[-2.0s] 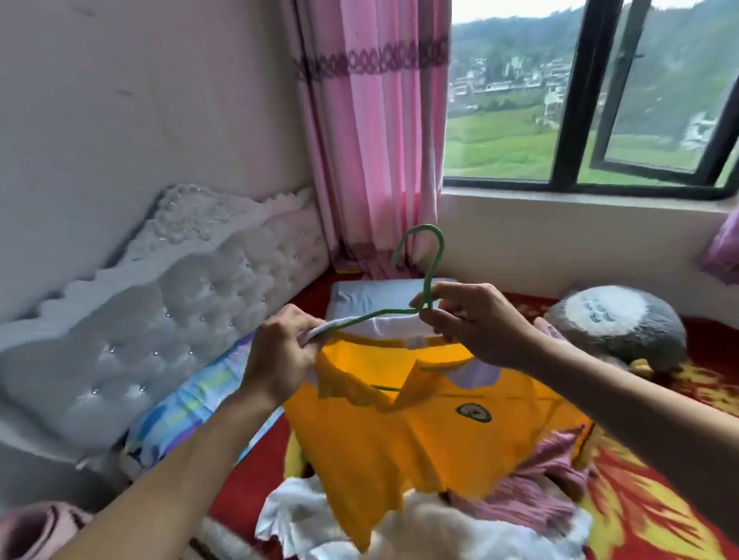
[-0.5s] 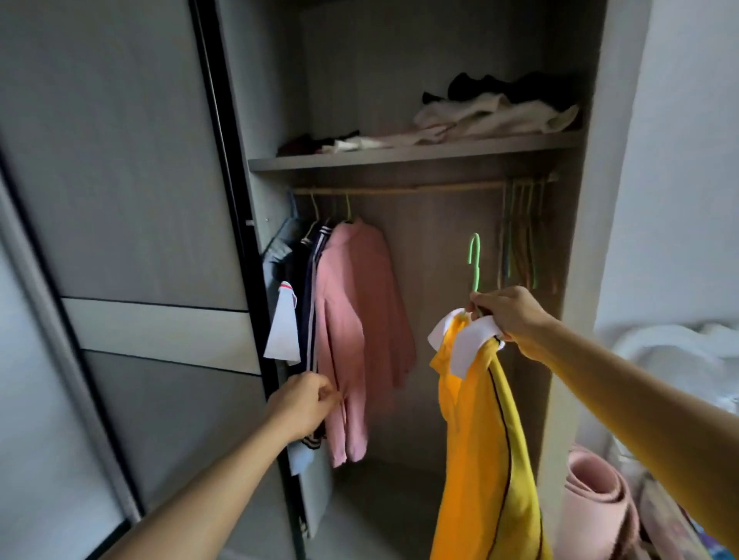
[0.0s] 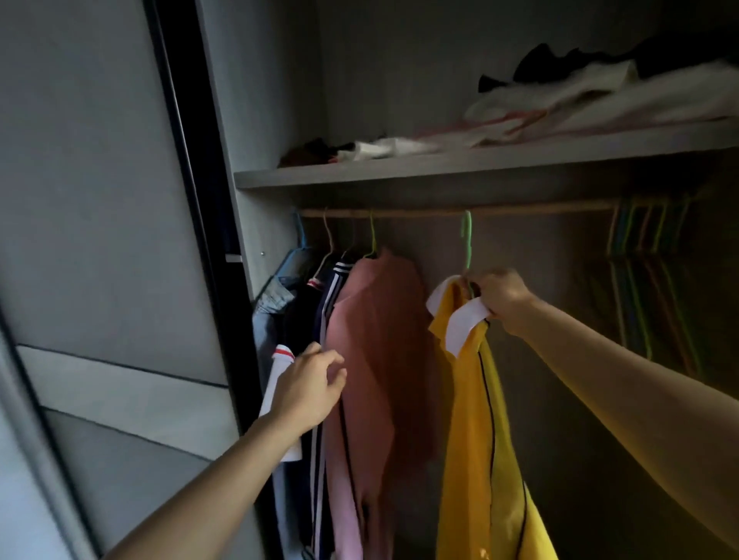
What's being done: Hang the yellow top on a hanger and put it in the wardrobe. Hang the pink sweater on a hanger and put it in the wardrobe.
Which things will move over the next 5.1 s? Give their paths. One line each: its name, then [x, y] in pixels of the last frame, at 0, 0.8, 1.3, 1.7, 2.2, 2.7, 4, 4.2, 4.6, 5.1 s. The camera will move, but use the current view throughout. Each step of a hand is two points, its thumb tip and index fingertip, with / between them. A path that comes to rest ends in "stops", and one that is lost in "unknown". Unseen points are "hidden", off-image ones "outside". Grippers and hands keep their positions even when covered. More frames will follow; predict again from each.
yellow top with white collar: [483, 445] [382, 361] [391, 321] [391, 321] [391, 321] [391, 321] hidden hidden hidden hidden
green hanger: [466, 268] [396, 253] [395, 253] [395, 253] [395, 253] [395, 253] hidden hidden hidden hidden
pink hanger: hidden hidden [585, 249] [605, 260] [565, 238] [572, 376] hidden hidden hidden hidden
left hand: [344, 368]/[343, 364] [329, 275]/[333, 275] [473, 306]/[469, 304] [490, 315]/[486, 312] [461, 305]/[458, 304] [492, 384]/[482, 385] unknown
right hand: [466, 272]/[465, 282] [393, 253]/[394, 264] [562, 259]/[578, 256] [628, 277]/[637, 268] [588, 243]/[595, 238] [609, 389]/[614, 370] unknown

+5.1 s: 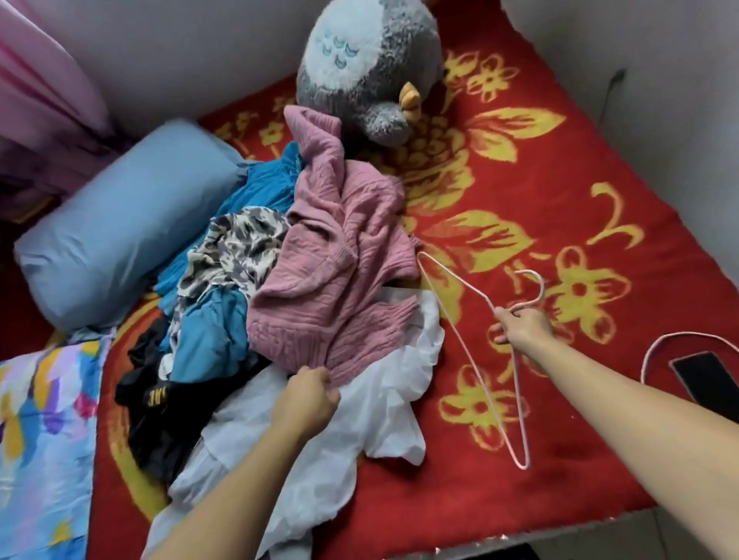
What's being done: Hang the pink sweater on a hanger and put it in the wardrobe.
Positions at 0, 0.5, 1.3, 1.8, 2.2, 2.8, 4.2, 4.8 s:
pink hanger: [491, 329] [494, 329] [506, 322] [506, 322] [506, 322] [506, 322] [506, 322] [496, 327]
pink cable-knit sweater: [335, 260] [333, 263] [345, 269] [348, 271] [370, 311] [379, 461] [371, 490] [385, 470]
left hand: [334, 386]/[329, 390] [309, 312]/[295, 290] [355, 436]/[366, 419] [302, 342]/[300, 298] [332, 390]/[335, 380] outside [271, 422]/[281, 393] [318, 400]/[322, 404]
right hand: [496, 310]/[496, 328] [476, 316]/[479, 313] [336, 330]/[362, 311] [375, 350]/[362, 341] [439, 398]/[423, 391] [454, 530]/outside [401, 390]/[397, 373] [504, 306]/[524, 319]

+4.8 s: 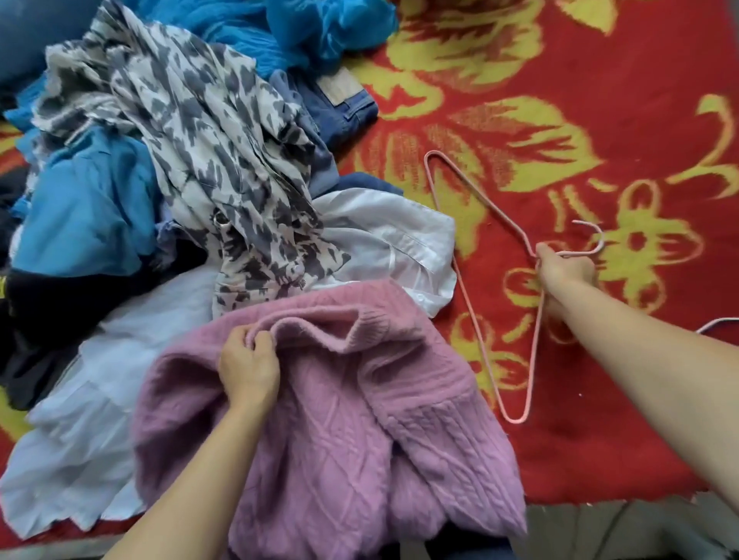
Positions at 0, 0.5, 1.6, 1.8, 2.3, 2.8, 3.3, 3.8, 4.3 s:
pink hanger: [514, 271] [463, 170] [282, 329] [274, 314] [218, 348] [213, 356] [194, 369] [229, 346] outside
pink cable-knit sweater: [341, 427] [340, 434] [318, 463] [318, 456] [317, 456] [326, 448] [320, 454] [303, 455] [274, 518]
left hand: [260, 332]/[265, 336] [216, 300]/[220, 294] [183, 316]/[189, 351] [172, 305]/[197, 333] [203, 332]/[218, 334] [177, 356]/[199, 362] [208, 358]/[198, 381] [67, 379]/[86, 405] outside
right hand: [540, 246]/[554, 268] [482, 113]/[458, 157] [275, 309]/[279, 314] [319, 308]/[352, 323] [337, 377]/[377, 374] [427, 333]/[424, 346] [326, 362]/[336, 348] [293, 340]/[320, 330] [122, 407]/[143, 451]

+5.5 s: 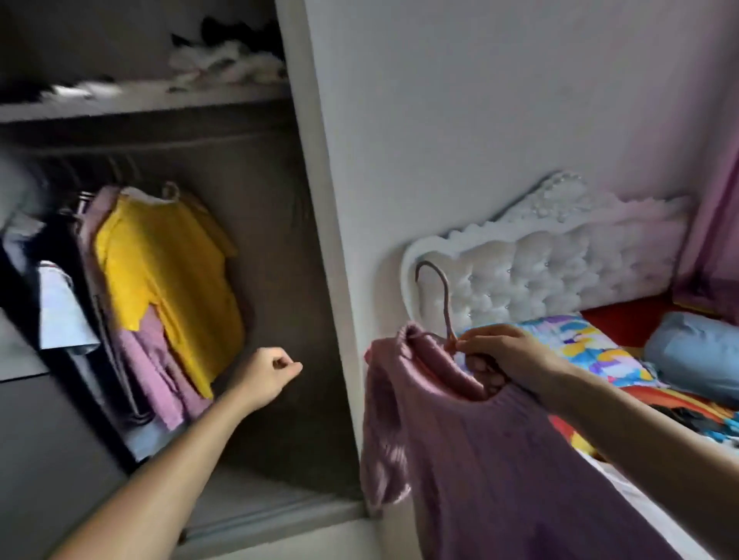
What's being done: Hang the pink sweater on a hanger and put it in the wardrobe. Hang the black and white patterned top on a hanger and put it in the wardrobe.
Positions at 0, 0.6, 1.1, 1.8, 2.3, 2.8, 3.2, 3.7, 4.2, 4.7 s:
pink hanger: [451, 344] [212, 215] [162, 163] [154, 179] [154, 178] [154, 178] [154, 178] [154, 178] hidden hidden
pink cable-knit sweater: [497, 473] [177, 307] [169, 243] [136, 252] [140, 224] [140, 224] [140, 224] [140, 224] [140, 224] hidden
blue hanger: hidden hidden hidden hidden [249, 166] [275, 174] [274, 179] [244, 181] [304, 338] outside
left hand: [300, 366]/[292, 377] [118, 312]/[113, 320] [95, 231]/[91, 234] [85, 223]/[82, 226] [184, 204]/[181, 207] [215, 209]/[214, 212] [192, 210]/[192, 211] [176, 228]/[173, 231] [250, 313]/[242, 314] [393, 527]/[383, 520]
right hand: [455, 348]/[446, 356] [218, 220]/[206, 222] [167, 169]/[154, 166] [145, 180]/[152, 188] [250, 173]/[259, 171] [286, 192]/[295, 186] [293, 186]/[299, 185] [248, 191]/[255, 187] [307, 341]/[306, 363] outside

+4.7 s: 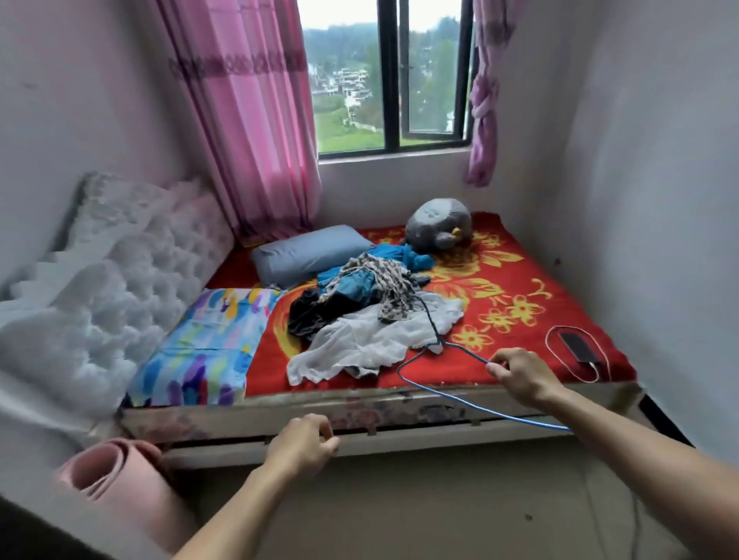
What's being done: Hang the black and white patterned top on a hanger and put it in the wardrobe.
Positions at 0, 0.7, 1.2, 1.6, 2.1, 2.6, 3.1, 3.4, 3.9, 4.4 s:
blue hanger: [450, 364] [481, 275] [471, 272] [467, 306] [460, 321] stops
black and white patterned top: [387, 283] [387, 283] [387, 283] [387, 283] [387, 283] [387, 282] [390, 282] [397, 278] [382, 256] [361, 257]
left hand: [340, 438]/[332, 446] [381, 306]/[377, 309] [394, 288]/[393, 288] [393, 300]/[393, 302] [384, 314]/[385, 312] [378, 313]/[380, 315] [400, 312]/[403, 312] [406, 298]/[405, 299] [378, 224]/[375, 229] [313, 202]/[312, 198]
right hand: [486, 367]/[488, 377] [498, 279]/[496, 285] [484, 265]/[479, 270] [475, 299]/[471, 302] [434, 313]/[431, 311] [403, 314]/[395, 304] [429, 307]/[426, 311] [446, 297]/[442, 300] [417, 223]/[420, 233] [387, 187]/[385, 162]

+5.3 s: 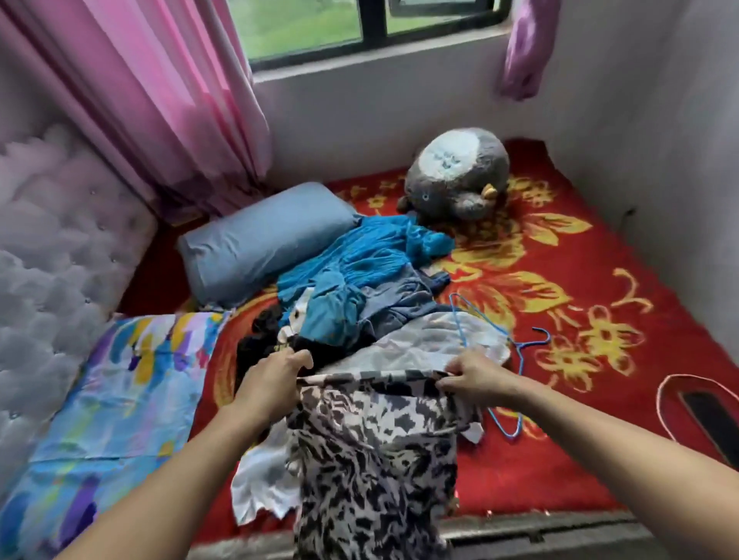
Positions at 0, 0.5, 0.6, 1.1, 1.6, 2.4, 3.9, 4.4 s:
blue hanger: [502, 352] [502, 352] [501, 357] [505, 345] [471, 355] [392, 384] [348, 383] [360, 353]
black and white patterned top: [375, 462] [405, 415] [403, 421] [403, 427] [391, 420] [382, 421] [366, 422] [355, 419]
left hand: [299, 381]/[313, 359] [382, 358]/[377, 363] [387, 364]/[382, 365] [371, 360]/[373, 366] [369, 334]/[368, 340] [392, 356]/[375, 362] [340, 357]/[346, 358] [320, 361]/[321, 357]
right hand: [439, 386]/[462, 391] [491, 359]/[488, 360] [507, 359]/[509, 358] [510, 336]/[505, 337] [462, 312]/[479, 333] [393, 388]/[404, 385] [373, 371]/[374, 365] [378, 338]/[391, 349]

